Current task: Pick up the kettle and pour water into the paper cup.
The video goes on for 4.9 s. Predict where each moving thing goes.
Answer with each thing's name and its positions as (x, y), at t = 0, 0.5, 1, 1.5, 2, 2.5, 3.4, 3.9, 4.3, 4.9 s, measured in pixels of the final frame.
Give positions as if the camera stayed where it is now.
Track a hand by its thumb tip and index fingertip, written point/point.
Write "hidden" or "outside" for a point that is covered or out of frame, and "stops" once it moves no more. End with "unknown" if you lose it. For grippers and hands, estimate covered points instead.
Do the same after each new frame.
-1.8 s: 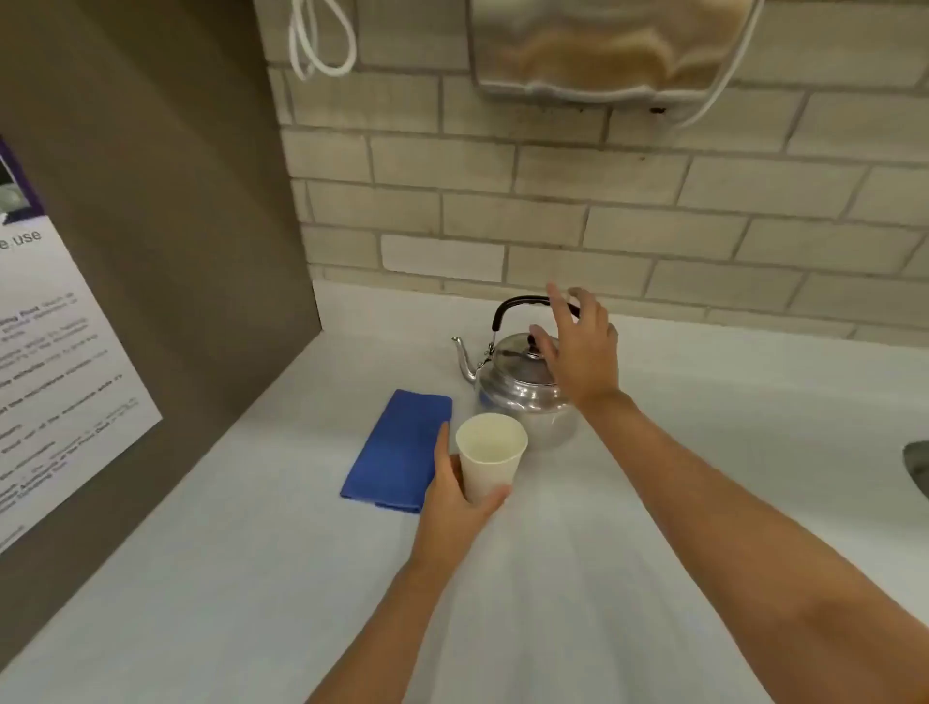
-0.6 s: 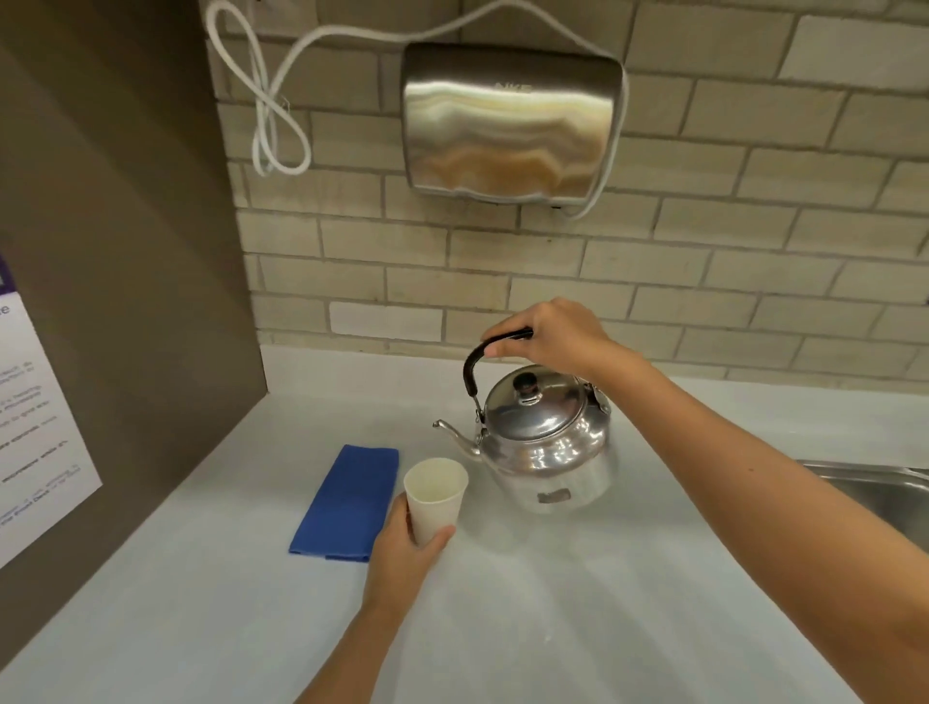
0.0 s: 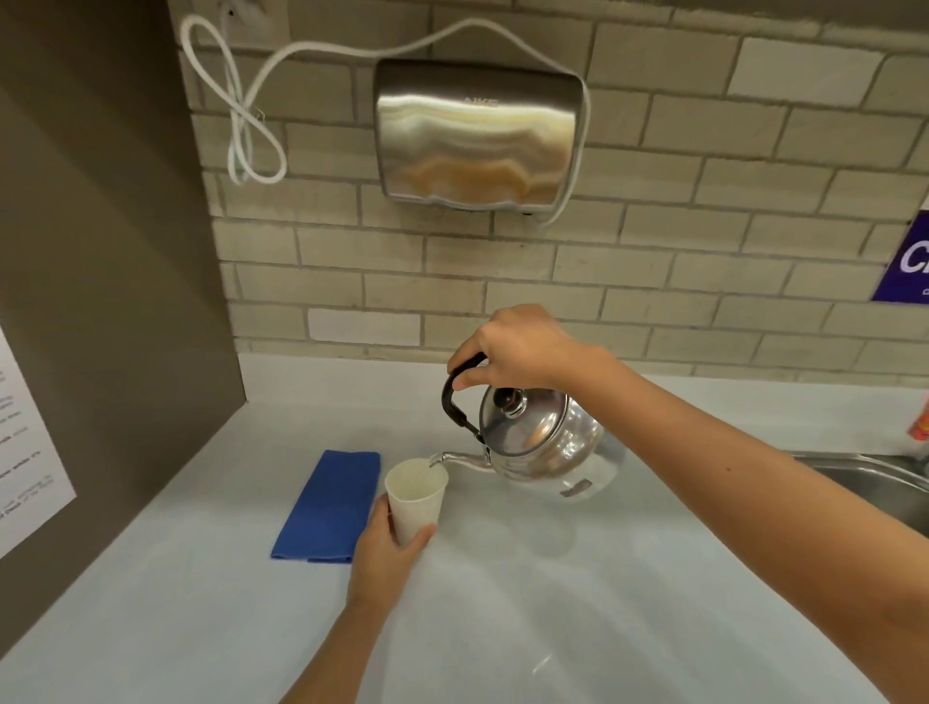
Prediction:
silver kettle with black handle: (543, 438) (545, 436) (543, 441) (543, 441) (544, 439) (545, 437) (544, 432) (541, 432) (538, 437) (468, 424)
right hand: (451, 380)/(446, 366) (447, 379)/(444, 366) (444, 384)/(440, 369) (443, 385)/(440, 370) (443, 384)/(439, 367) (443, 381)/(441, 366) (438, 377)/(435, 360) (437, 379)/(433, 363) (440, 379)/(437, 364) (450, 355)/(450, 347)

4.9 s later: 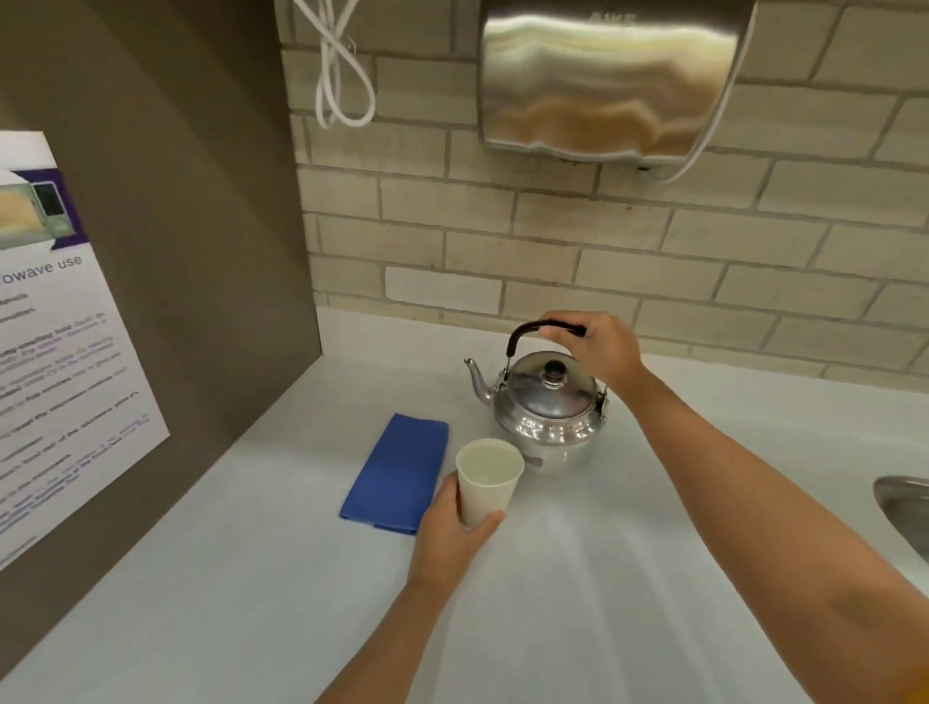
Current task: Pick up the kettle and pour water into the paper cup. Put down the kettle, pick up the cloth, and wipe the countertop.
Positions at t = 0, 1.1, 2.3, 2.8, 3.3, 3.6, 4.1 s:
silver kettle with black handle: (549, 406) (527, 416) stops
folded blue cloth: (396, 473) (404, 473) (473, 669) (653, 659) (632, 535) (617, 500) (538, 646)
left hand: (505, 515)/(477, 469) (423, 449)/(422, 421) (501, 636)/(485, 572) (690, 631)/(655, 570) (666, 516)/(647, 480) (652, 484)/(644, 454) (579, 609)/(567, 555)
right hand: (538, 329)/(539, 320) (566, 528)/(567, 498) (640, 569)/(640, 530) (725, 564)/(721, 532) (725, 563)/(717, 531) (734, 554)/(716, 528) (724, 562)/(723, 539)

